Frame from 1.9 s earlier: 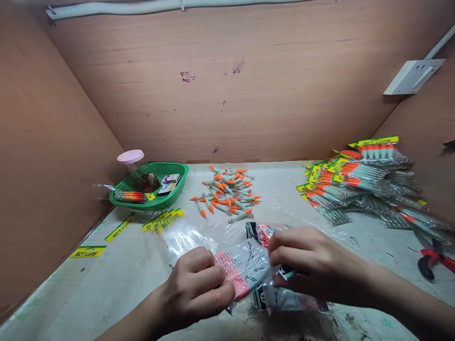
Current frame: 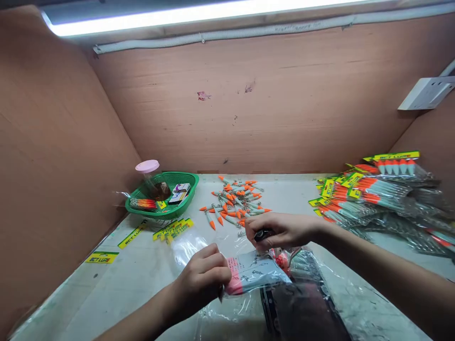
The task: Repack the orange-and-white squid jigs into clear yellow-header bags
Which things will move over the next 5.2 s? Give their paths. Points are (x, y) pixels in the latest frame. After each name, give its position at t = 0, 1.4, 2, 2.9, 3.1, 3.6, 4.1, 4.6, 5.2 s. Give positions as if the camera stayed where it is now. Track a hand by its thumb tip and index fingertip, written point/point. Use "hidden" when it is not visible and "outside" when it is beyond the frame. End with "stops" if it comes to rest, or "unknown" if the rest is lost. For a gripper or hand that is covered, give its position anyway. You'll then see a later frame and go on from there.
black-header jig packet: (255, 271) (205, 175) (239, 239) (254, 256) (237, 242) (227, 245) (209, 200) (212, 201) (243, 255)
black-header jig packet: hidden (276, 252) (269, 255) (277, 224) (274, 229) (275, 222) (255, 185) (234, 171) (259, 148)
left hand: (230, 280)/(227, 285) (208, 178)/(203, 175) (253, 250)/(254, 245) (266, 254)/(264, 236) (259, 243)/(255, 238) (240, 225)/(232, 233) (230, 198)/(224, 201) (222, 202)/(217, 197) (260, 269)/(251, 263)
right hand: (255, 249)/(258, 249) (275, 254)/(265, 261) (286, 264)/(292, 280) (283, 206)/(285, 204) (282, 208)/(285, 209) (298, 212)/(302, 215) (260, 178)/(266, 180) (234, 167)/(236, 163) (275, 161)/(278, 161)

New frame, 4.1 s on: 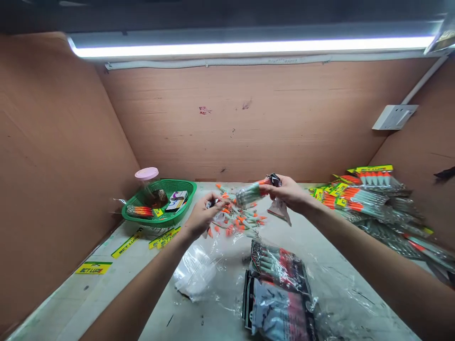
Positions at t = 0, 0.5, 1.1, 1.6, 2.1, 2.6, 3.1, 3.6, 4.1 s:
black-header jig packet: (210, 207) (212, 208) (241, 261) (211, 240) (207, 229) (203, 230) (217, 222) (226, 224) (225, 258)
black-header jig packet: (252, 193) (232, 179) (255, 159) (284, 240) (272, 231) (291, 232) (263, 207) hidden hidden
black-header jig packet: (277, 262) (277, 262) (277, 262) (244, 232) (238, 234) (250, 233) (249, 190) (234, 188) (250, 183)
left hand: (230, 205)/(224, 208) (222, 209)/(216, 204) (258, 275)/(249, 270) (227, 225)/(221, 230) (225, 231)/(225, 222) (221, 229)/(218, 230) (231, 209)/(222, 208) (222, 201)/(232, 217) (235, 262)/(226, 261)
right hand: (257, 187)/(262, 188) (232, 176)/(234, 172) (270, 171)/(273, 172) (263, 256)/(269, 236) (256, 232)/(259, 242) (266, 222)/(272, 227) (254, 173)/(249, 178) (233, 170)/(231, 172) (252, 177)/(258, 181)

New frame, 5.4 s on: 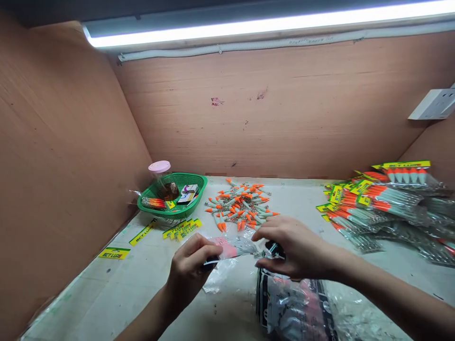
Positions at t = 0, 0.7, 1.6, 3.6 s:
black-header jig packet: (274, 250) (291, 209) (269, 228) (274, 239)
black-header jig packet: (231, 248) (229, 256) (237, 245) (244, 222)
left hand: (218, 252)/(224, 254) (217, 269)/(223, 270) (227, 262)/(232, 265) unknown
right hand: (261, 256)/(255, 242) (273, 206)/(280, 213) (256, 239)/(261, 236) (250, 251)/(252, 255)

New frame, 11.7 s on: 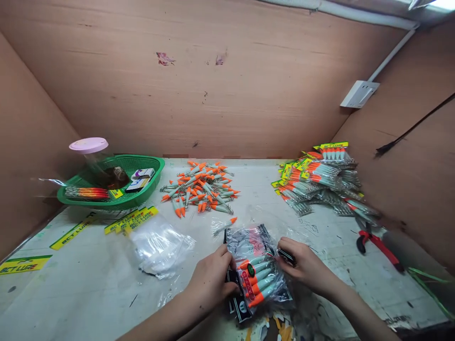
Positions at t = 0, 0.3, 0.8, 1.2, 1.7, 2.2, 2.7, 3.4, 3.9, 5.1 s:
black-header jig packet: (286, 257) (286, 255) (271, 245) (264, 222) (230, 171) (238, 162) (293, 195) (259, 274) (272, 268) (246, 266)
black-header jig packet: (257, 281) (242, 258) (228, 255) (224, 252) (193, 183) (179, 145) (181, 132) (197, 325) (187, 312) (160, 282)
black-header jig packet: hidden hidden hidden hidden hidden hidden (257, 284) (245, 284) (210, 258) (186, 229)
black-header jig packet: hidden hidden hidden hidden hidden hidden hidden hidden (241, 275) (222, 289)
large clear bag of jig packets: (257, 260) (261, 271) (256, 279) (256, 279) (256, 279) (256, 279) (256, 279) (256, 279) (254, 253) (245, 254)
left hand: (232, 290)/(235, 274) (225, 262)/(227, 264) (196, 279)/(201, 290) (191, 290)/(201, 293) (173, 175)/(173, 171) (169, 134)/(174, 129) (165, 129)/(177, 127) (228, 268)/(221, 278) (198, 240)/(194, 251) (176, 224)/(174, 226)
right hand: (278, 256)/(285, 263) (279, 252)/(273, 251) (259, 245)/(250, 235) (251, 225)/(257, 231) (215, 171)/(218, 179) (227, 160)/(229, 163) (277, 192)/(276, 192) (267, 274)/(258, 278) (275, 266)/(266, 269) (244, 285)/(230, 282)

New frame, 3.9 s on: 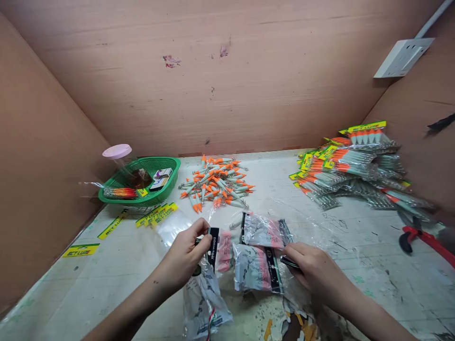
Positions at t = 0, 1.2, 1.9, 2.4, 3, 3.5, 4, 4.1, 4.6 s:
black-header jig packet: (290, 263) (263, 261) (273, 273) (275, 278) (258, 239) (264, 157) (249, 152) (250, 182) (266, 275)
black-header jig packet: (203, 298) (180, 269) (197, 293) (186, 291) (185, 281) (208, 236) (187, 169) (183, 173) hidden
black-header jig packet: (223, 251) (200, 224) (225, 249) (218, 253) (222, 242) (219, 184) (199, 144) (180, 142) hidden
black-header jig packet: (257, 269) (239, 281) (243, 283) (243, 283) (243, 283) (243, 283) (243, 283) (243, 283) (247, 281)
left hand: (212, 234)/(209, 244) (191, 218)/(190, 221) (202, 254)/(208, 257) (205, 233)/(205, 237) (198, 232)/(199, 206) (214, 193)/(212, 197) (187, 138)/(181, 147) (179, 145)/(170, 150) (238, 278)/(240, 269)
right hand: (293, 262)/(284, 264) (260, 278)/(247, 275) (266, 257)/(255, 258) (273, 262)/(267, 273) (250, 229)/(244, 237) (250, 152)/(250, 159) (238, 154)/(240, 156) (241, 184)/(244, 191) (273, 269)/(256, 268)

